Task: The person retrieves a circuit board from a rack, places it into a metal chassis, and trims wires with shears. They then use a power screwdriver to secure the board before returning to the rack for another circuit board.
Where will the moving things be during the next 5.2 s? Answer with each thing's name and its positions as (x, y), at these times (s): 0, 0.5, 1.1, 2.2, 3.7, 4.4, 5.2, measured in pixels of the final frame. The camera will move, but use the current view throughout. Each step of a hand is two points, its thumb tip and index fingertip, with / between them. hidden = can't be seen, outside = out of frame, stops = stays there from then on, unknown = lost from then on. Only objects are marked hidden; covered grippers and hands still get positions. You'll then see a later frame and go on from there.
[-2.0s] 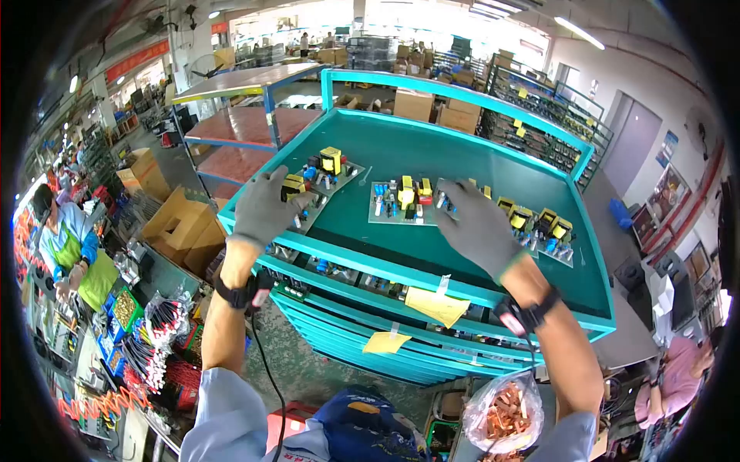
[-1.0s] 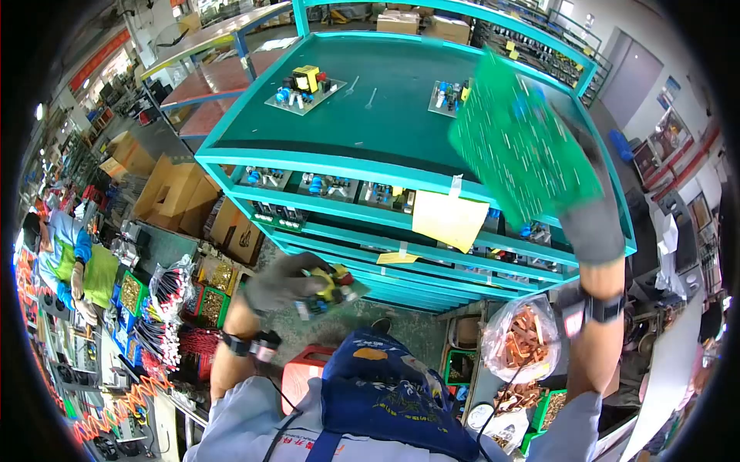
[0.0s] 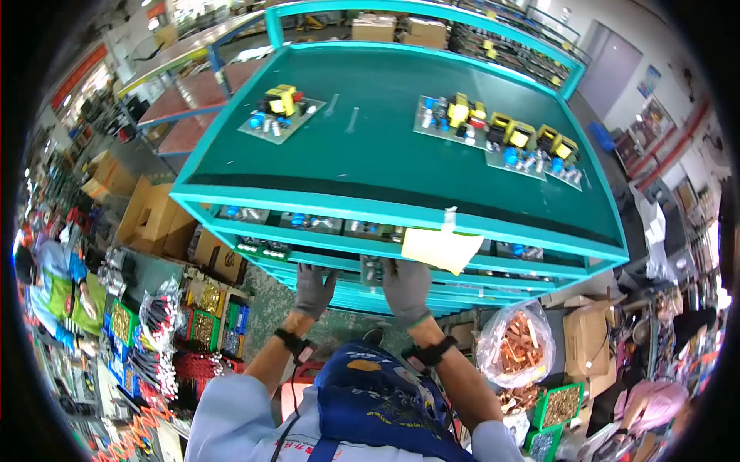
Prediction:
circuit board with yellow transformers: (281, 114) (281, 114) (281, 114) (281, 114) (342, 308) hidden hidden
circuit board with yellow transformers: (375, 271) (371, 271) (434, 329) (428, 300) hidden hidden hidden
circuit board with yellow transformers: (561, 158) (561, 158) (561, 158) (561, 158) (627, 211) hidden hidden
left hand: (332, 272)/(327, 259) (357, 292)/(354, 278) (340, 269)/(333, 257) (350, 314)/(351, 302) (338, 318)/(352, 282) (393, 294)/(388, 283) (388, 289)/(384, 281)
right hand: (386, 259)/(391, 252) (383, 261)/(386, 250) (447, 326)/(448, 318) (429, 294)/(435, 285) (652, 207)/(640, 192) (472, 296)/(472, 289) (461, 314)/(464, 304)

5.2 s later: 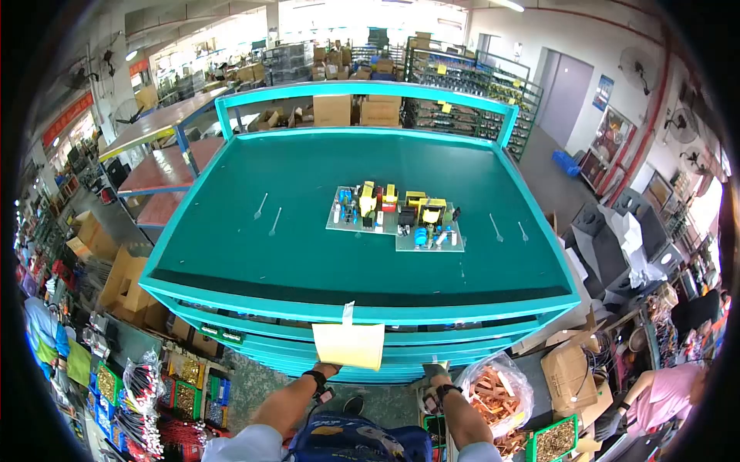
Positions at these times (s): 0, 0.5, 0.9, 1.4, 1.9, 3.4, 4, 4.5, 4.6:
circuit board with yellow transformers: (363, 209) (363, 209) (367, 209) (362, 200) (215, 364) (331, 381) (326, 374) (311, 333) (318, 333)
circuit board with yellow transformers: (429, 225) (429, 225) (429, 222) (524, 321) (476, 357) (518, 423) outside outside outside
left hand: (347, 362)/(345, 355) (325, 433)/(347, 418) (372, 202)/(366, 170) (363, 195)/(354, 179) (181, 389)/(212, 334) (330, 391)/(332, 369) (327, 383)/(322, 368) (313, 336)/(309, 325) (318, 338)/(313, 323)
right hand: (422, 378)/(425, 368) (476, 301)/(476, 274) (428, 218)/(437, 204) (546, 331)/(526, 298) (491, 350)/(478, 328) (513, 403)/(509, 395) outside outside outside

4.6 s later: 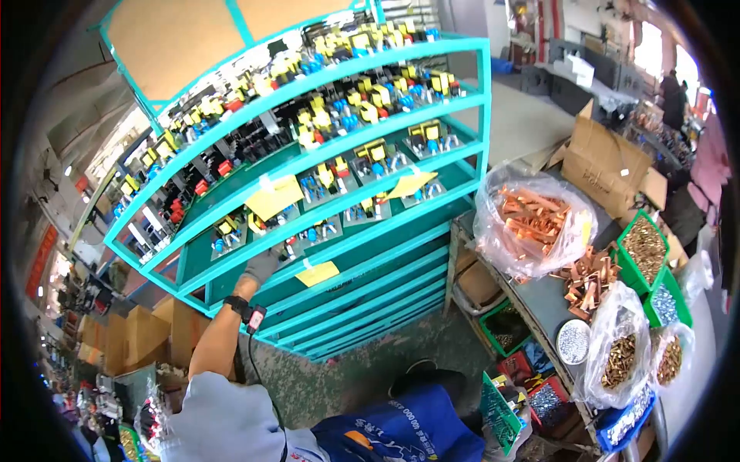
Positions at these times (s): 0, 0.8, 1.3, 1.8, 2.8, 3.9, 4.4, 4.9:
circuit board with yellow transformers: (286, 247) (270, 261) hidden hidden hidden hidden hidden hidden
circuit board with yellow transformers: (504, 410) (399, 458) outside outside hidden hidden hidden hidden
left hand: (281, 244)/(274, 235) (388, 402)/(397, 399) outside outside unknown
right hand: (501, 405)/(507, 393) outside/(428, 455) outside unknown

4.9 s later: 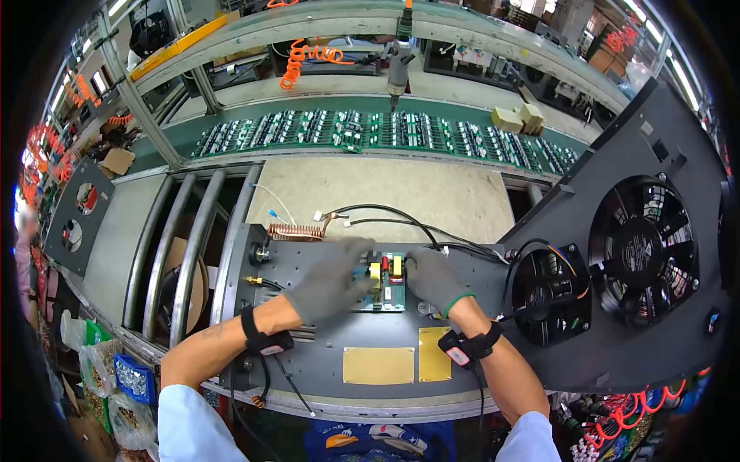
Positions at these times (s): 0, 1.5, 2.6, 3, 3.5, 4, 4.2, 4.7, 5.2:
circuit board with yellow transformers: (379, 282) (368, 282) (365, 280) (366, 278) (364, 276) (366, 283) (367, 283) (364, 280) (369, 284)
left hand: (366, 271)/(367, 242) (341, 263)/(343, 272) (340, 265)/(339, 275) (338, 265)/(339, 275) (337, 263)/(338, 275) (340, 267)/(341, 276) (340, 266)/(341, 276) (340, 267)/(336, 279) (338, 275)/(336, 278)

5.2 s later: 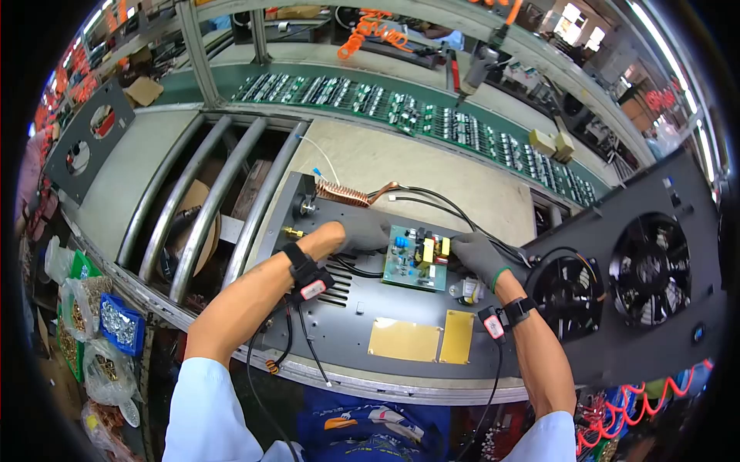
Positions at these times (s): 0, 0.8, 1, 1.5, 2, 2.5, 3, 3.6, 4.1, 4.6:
circuit board with yellow transformers: (417, 259) (426, 259) (426, 262) (429, 265) (441, 268) (442, 267) (433, 263) (431, 298) hidden hidden
left hand: (387, 245)/(382, 248) (386, 269)/(381, 251) (386, 270)/(383, 254) (406, 262)/(414, 235) (426, 286)/(455, 258) (424, 288)/(451, 266) (422, 287)/(449, 263) (398, 341)/(404, 296) outside unknown
right hand: (451, 245)/(445, 250) (447, 282)/(455, 288) (449, 283)/(456, 289) (445, 284)/(453, 290) (437, 293)/(449, 281) (443, 293)/(452, 291) (449, 291)/(456, 295) (439, 320)/(441, 306) (309, 444)/(299, 433) (283, 458)/(275, 452)

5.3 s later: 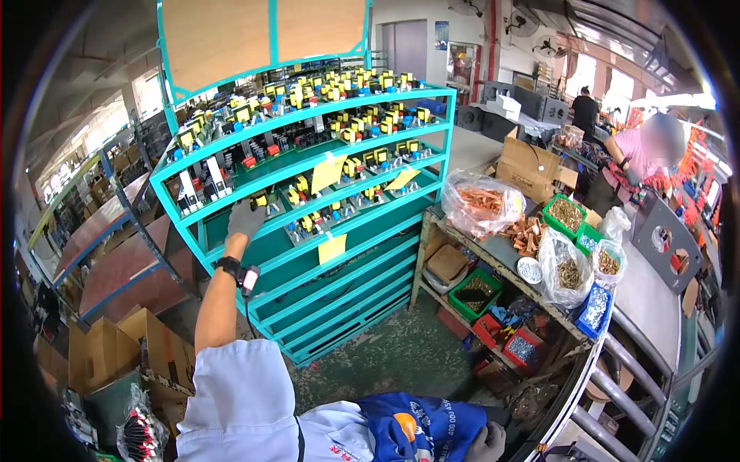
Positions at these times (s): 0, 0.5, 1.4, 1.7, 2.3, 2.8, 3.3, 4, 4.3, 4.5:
circuit board with yellow transformers: (265, 207) (268, 205) (299, 254) (288, 249) (262, 247) (272, 247) stops
circuit board with yellow transformers: hidden hidden hidden hidden hidden hidden hidden (268, 197) (278, 201) (281, 210)
left hand: (263, 207)/(254, 200) (262, 203)/(256, 199) (288, 251)/(288, 243) (280, 245)/(278, 239) (252, 243)/(247, 244) (288, 206)/(280, 211) (255, 190)/(246, 181) (263, 183)/(259, 181) (274, 192)/(260, 202) (283, 192)/(265, 211)
right hand: (486, 429)/(492, 423) (481, 428)/(486, 423) (477, 430)/(484, 425) (477, 433)/(481, 431) (468, 433)/(471, 431) (463, 432)/(464, 429) (456, 435)/(459, 433) (460, 440)/(463, 439) (472, 441)/(474, 439) (469, 443)/(471, 441)

